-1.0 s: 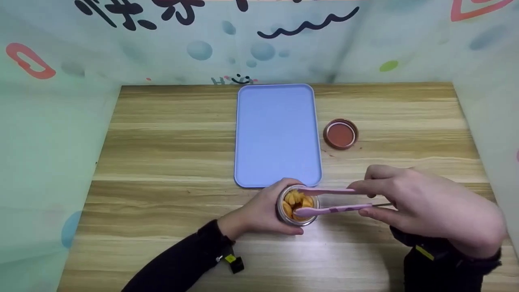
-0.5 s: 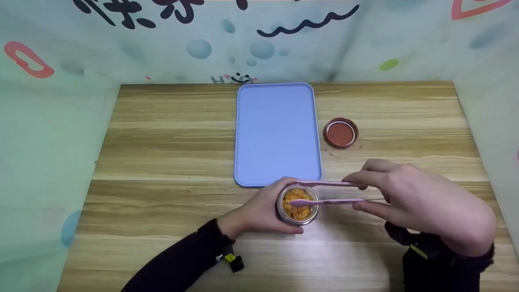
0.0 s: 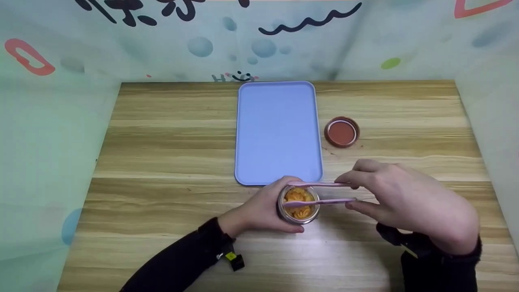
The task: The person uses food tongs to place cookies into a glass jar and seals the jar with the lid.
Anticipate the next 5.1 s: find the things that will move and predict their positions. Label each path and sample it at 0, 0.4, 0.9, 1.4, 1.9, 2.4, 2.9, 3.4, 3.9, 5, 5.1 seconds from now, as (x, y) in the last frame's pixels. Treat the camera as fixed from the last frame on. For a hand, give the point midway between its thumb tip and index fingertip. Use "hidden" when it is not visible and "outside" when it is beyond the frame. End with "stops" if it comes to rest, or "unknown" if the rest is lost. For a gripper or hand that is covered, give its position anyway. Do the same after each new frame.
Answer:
pink food tongs: (334, 193) (336, 169) (323, 113) (293, 129) (289, 131) stops
reddish-brown jar lid: (342, 132) (342, 132) (342, 132) (342, 132) (342, 130) (341, 123) (311, 161) (301, 199) (299, 199) (300, 203) (300, 203)
right hand: (340, 191) (342, 167) (329, 116) (299, 131) (326, 121) (332, 117) (307, 155) (306, 201) (300, 199) (295, 201) (294, 202)

